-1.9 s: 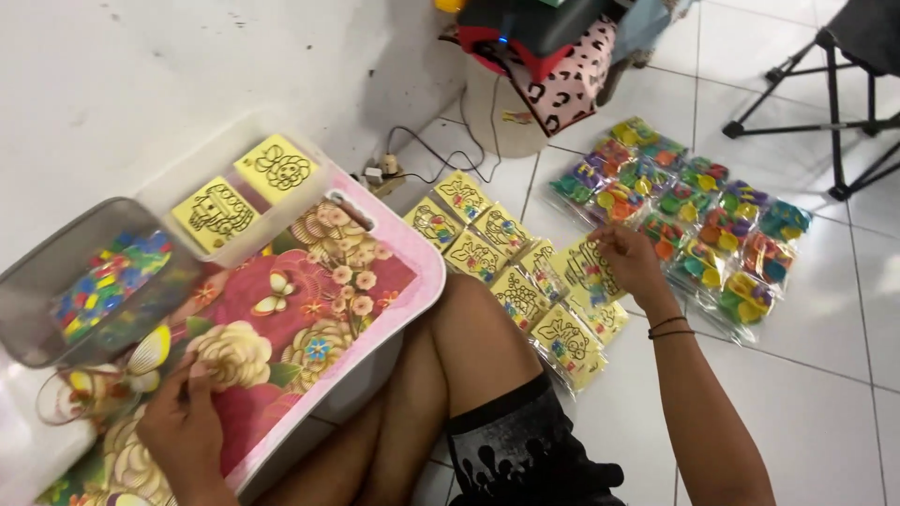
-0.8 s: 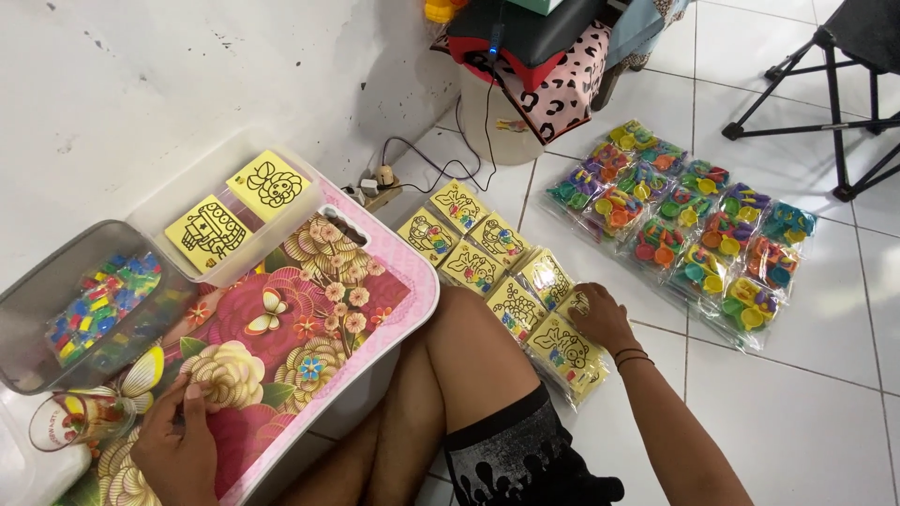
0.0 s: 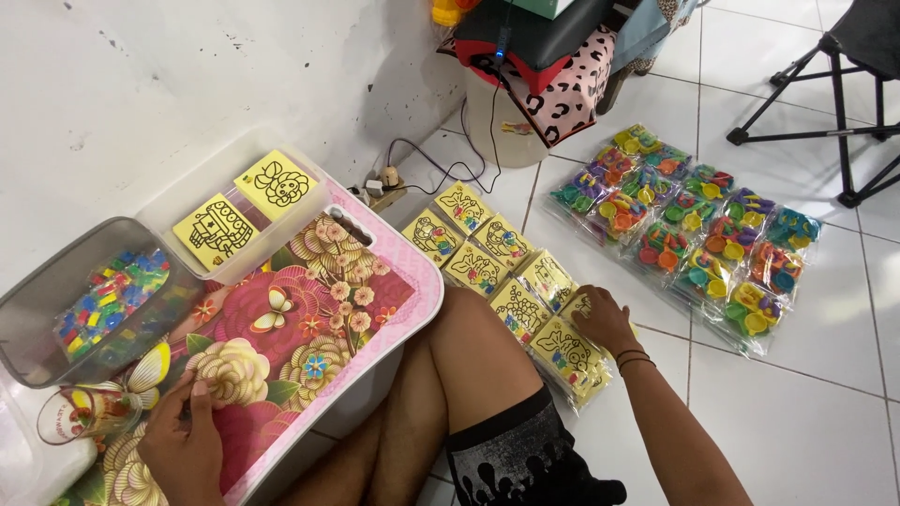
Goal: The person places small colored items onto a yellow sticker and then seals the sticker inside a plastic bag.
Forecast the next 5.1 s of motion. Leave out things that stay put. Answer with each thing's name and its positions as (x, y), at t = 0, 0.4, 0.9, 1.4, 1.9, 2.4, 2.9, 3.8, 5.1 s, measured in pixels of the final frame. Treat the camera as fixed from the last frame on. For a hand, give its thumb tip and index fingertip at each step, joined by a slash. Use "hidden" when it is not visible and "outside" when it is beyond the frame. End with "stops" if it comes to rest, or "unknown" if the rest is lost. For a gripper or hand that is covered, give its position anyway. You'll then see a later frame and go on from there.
bagged yellow sticker with colored pieces: (582, 311) (591, 316) (605, 323) stops
right hand: (577, 316)/(579, 294) (565, 306)/(560, 280) (529, 292)/(521, 280) (540, 287)/(530, 271) (507, 322)/(500, 299) (537, 315)/(534, 310) (549, 378)/(543, 344) (569, 387)/(548, 350) (612, 386)/(556, 359)

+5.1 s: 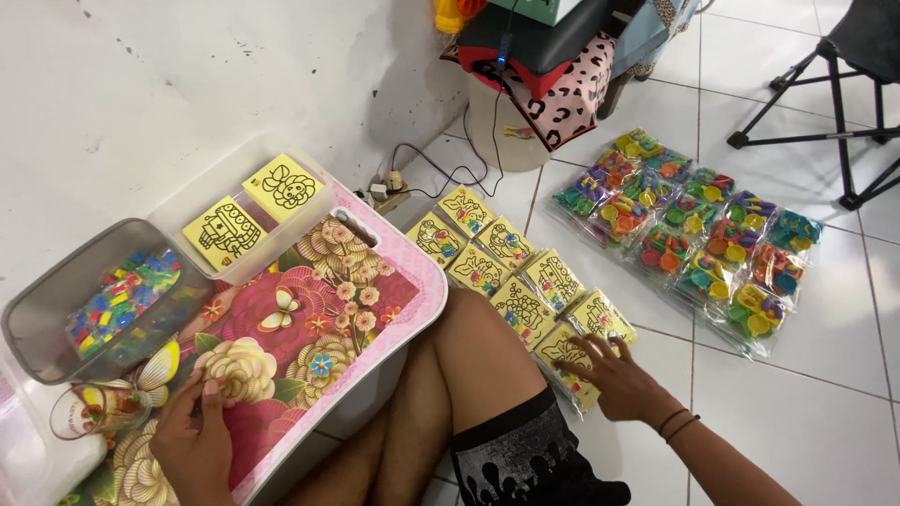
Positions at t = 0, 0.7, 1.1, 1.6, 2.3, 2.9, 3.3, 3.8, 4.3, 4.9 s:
clear plastic bag: hidden hidden hidden hidden hidden hidden hidden (185, 328) (261, 341) (259, 364)
left hand: (212, 389)/(210, 387) (217, 391)/(217, 380) (192, 387)/(212, 389) (157, 419)/(193, 411) outside (98, 452)/(59, 458) (57, 446)/(20, 453) (160, 366)/(158, 360) (251, 408)/(246, 376) (231, 374)/(233, 373)
right hand: (614, 387)/(558, 360) (385, 275)/(348, 256) (232, 341)/(205, 331) (239, 342)/(259, 335) (255, 318)/(271, 325) (244, 325)/(271, 333) (245, 325)/(274, 332) (262, 268)/(262, 306) (258, 307)/(256, 311) (250, 312)/(252, 311)

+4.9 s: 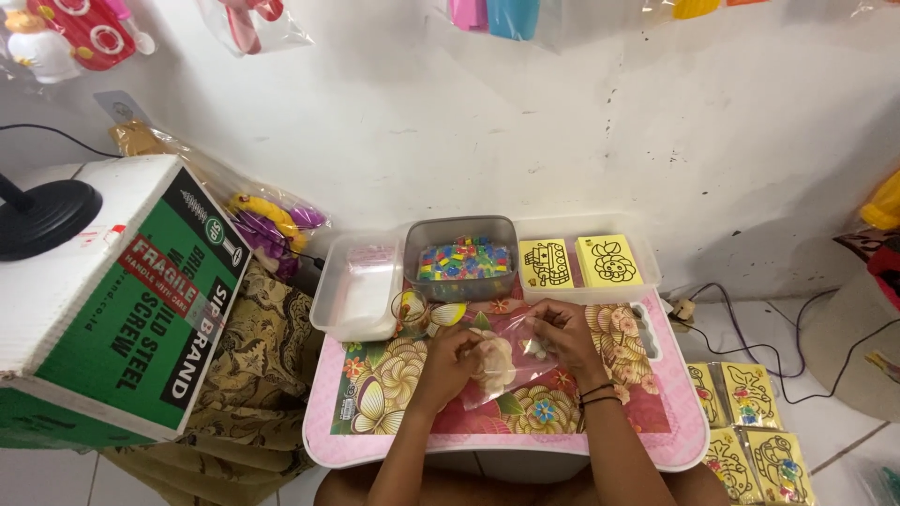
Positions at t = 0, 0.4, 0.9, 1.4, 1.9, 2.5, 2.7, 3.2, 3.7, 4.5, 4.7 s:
left hand: (487, 350)/(487, 350) (483, 351)/(475, 357) (481, 351)/(478, 359) (483, 352)/(476, 363) (484, 354)/(477, 366) (484, 354)/(471, 371) (485, 355)/(471, 370) (477, 349)/(473, 369) (476, 346)/(478, 359) stops
right hand: (529, 322)/(528, 322) (543, 307)/(541, 309) (536, 351)/(544, 312) (543, 339)/(549, 334) (546, 344)/(544, 354) (552, 343)/(551, 359) (553, 345)/(553, 364) (547, 342)/(547, 358) (546, 337)/(539, 342) (562, 326)/(543, 333) (562, 329)/(541, 324)

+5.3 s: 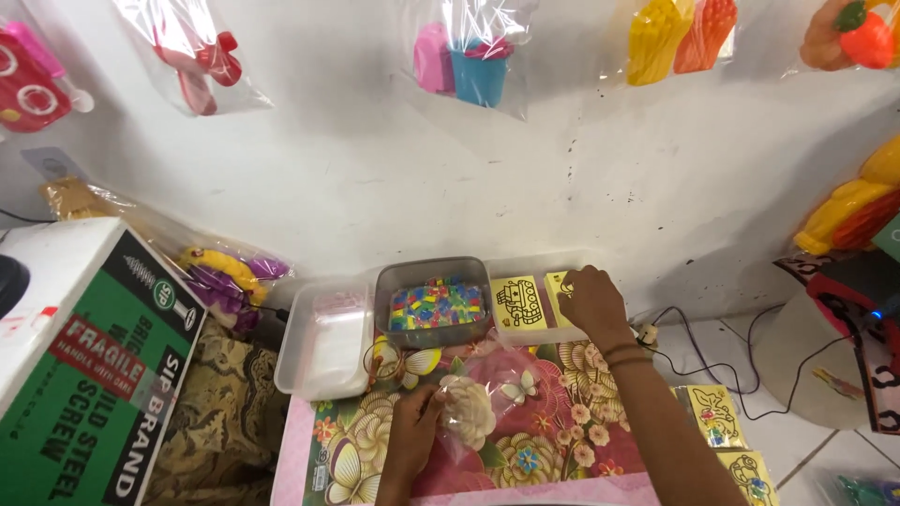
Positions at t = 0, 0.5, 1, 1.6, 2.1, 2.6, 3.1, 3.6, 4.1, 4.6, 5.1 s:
yellow sticker with flower drawing: (565, 295) (572, 289) (567, 296) (576, 286) (569, 343) (553, 350) (550, 360) (533, 378) (532, 380) (526, 385) (525, 378)
left hand: (444, 394)/(454, 403) (448, 397)/(456, 406) (445, 396)/(458, 409) (445, 398)/(457, 407) (446, 400)/(455, 409) (448, 398)/(458, 421) (447, 401)/(459, 422) (456, 405)/(462, 422) (461, 407)/(463, 415) (460, 408)/(459, 412) (452, 400)/(461, 411)
right hand: (563, 297)/(567, 283) (555, 307)/(572, 311) (571, 304)/(578, 304) (603, 288)/(591, 273) (589, 366)/(588, 351) (566, 368)/(595, 337) (568, 373)/(590, 343) (558, 374)/(566, 354) (538, 385)/(558, 351) (546, 384)/(550, 358) (553, 374)/(549, 356)

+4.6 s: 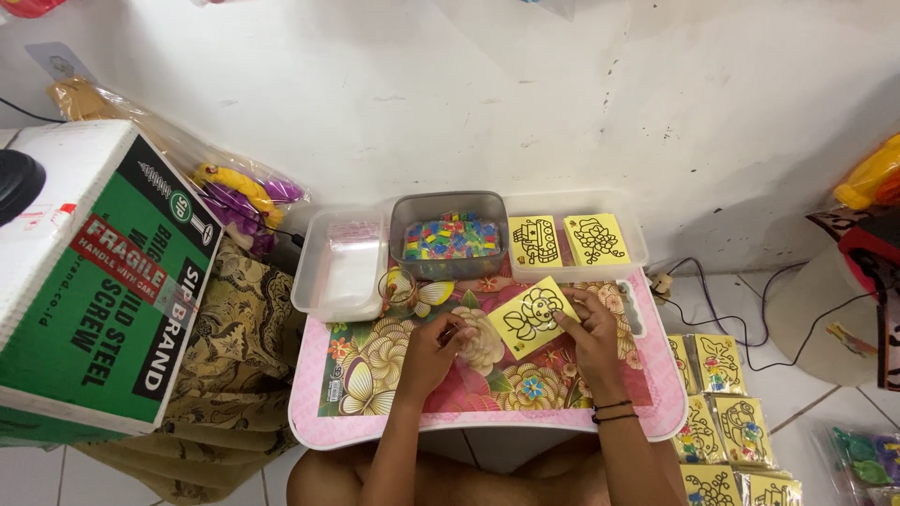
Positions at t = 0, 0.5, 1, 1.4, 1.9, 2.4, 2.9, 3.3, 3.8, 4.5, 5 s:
yellow sticker with flower drawing: (534, 316) (534, 309) (535, 312) (532, 314) (530, 313) (528, 314) (522, 312) (520, 314) (504, 322) (497, 321) (491, 326)
left hand: (470, 330)/(469, 334) (462, 323)/(471, 334) (459, 320)/(469, 330) (452, 315)/(466, 325) (466, 329)/(461, 320) (462, 329)/(466, 315) (460, 329)/(465, 308) stops
right hand: (556, 314)/(563, 290) (565, 305)/(562, 288) (553, 305)/(560, 292) (561, 303)/(565, 293) (562, 301)/(566, 293) (562, 303)/(564, 295) (561, 304)/(562, 290) (539, 318)/(554, 293) (540, 316)/(550, 291) (535, 321)/(549, 296) (536, 326)/(548, 305)

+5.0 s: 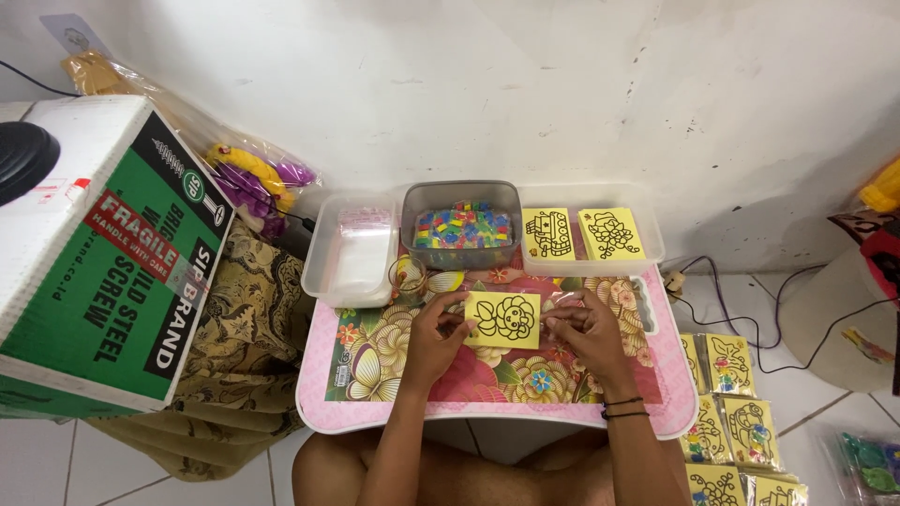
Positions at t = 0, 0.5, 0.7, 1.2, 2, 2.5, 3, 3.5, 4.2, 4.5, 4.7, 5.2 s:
clear plastic bag: (516, 319) (515, 322) (516, 322) (518, 324) (513, 327) (514, 322) (503, 320) (484, 328) (476, 323) (480, 322) (488, 316) (497, 306)
yellow sticker with flower drawing: (502, 319) (499, 322) (499, 323) (501, 325) (497, 329) (498, 324) (487, 322) (476, 329) (465, 326) (469, 325) (476, 318) (479, 310)
thin wooden stick: hidden hidden hidden hidden hidden hidden hidden hidden hidden hidden (415, 280) (624, 283)
left hand: (473, 322)/(470, 297) (473, 320)/(465, 290) (475, 321)/(460, 286) (478, 320)/(475, 305) (480, 318)/(480, 301) (471, 316)/(471, 320) (462, 320)/(457, 294) (447, 316)/(455, 313) (448, 312)/(446, 335) (445, 311)/(451, 321) (454, 314)/(460, 302) (458, 314)/(460, 297)
right hand: (548, 321)/(560, 301) (554, 323)/(555, 306) (557, 322)/(560, 300) (561, 320)/(559, 299) (559, 315)/(550, 304) (568, 308)/(560, 297) (571, 301)/(573, 290) (427, 299)/(410, 277) (411, 285)/(414, 281) (412, 285)/(411, 284) (432, 286)/(422, 277) (608, 292)/(612, 290)

